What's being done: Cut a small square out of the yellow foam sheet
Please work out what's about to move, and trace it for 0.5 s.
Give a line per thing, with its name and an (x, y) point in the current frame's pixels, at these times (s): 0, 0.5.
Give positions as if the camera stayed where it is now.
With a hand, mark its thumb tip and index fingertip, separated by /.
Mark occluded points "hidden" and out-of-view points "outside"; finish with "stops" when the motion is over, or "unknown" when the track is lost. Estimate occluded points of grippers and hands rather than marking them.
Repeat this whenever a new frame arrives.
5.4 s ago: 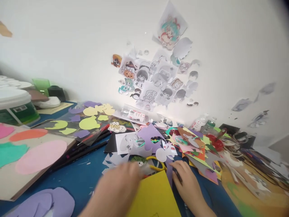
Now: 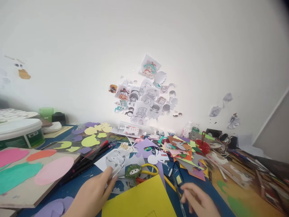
black and clear pen: (114, 173) (98, 155)
left hand: (114, 176)/(110, 180) (103, 162)/(96, 164)
right hand: (179, 184)/(176, 188) (157, 146)/(158, 145)

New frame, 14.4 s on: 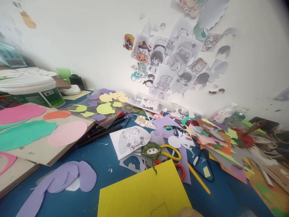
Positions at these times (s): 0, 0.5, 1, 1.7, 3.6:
yellow foam sheet: (144, 197) (144, 197) (144, 197) outside (161, 162)
black and clear pen: hidden outside (190, 206) (200, 164) (210, 155)

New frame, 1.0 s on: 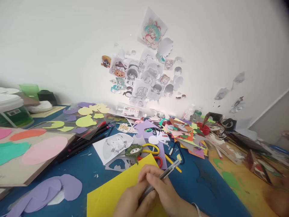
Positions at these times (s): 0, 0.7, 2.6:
yellow foam sheet: (121, 190) (137, 201) (136, 150)
black and clear pen: (160, 178) (173, 153) (176, 143)
left hand: (157, 191)/(157, 194) (136, 175)/(129, 175) (138, 156)/(134, 150)
right hand: (146, 173)/(140, 185) (173, 156)/(175, 158) (172, 141)/(170, 141)

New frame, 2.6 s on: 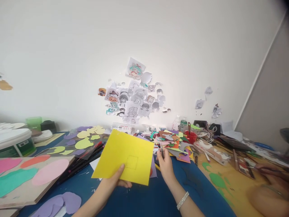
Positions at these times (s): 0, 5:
yellow foam sheet: (126, 158) (106, 143)
black and clear pen: (162, 151) (162, 172)
left hand: (127, 163)/(126, 162) (123, 146)/(125, 160)
right hand: (157, 150)/(157, 150) (128, 161)/(126, 157)

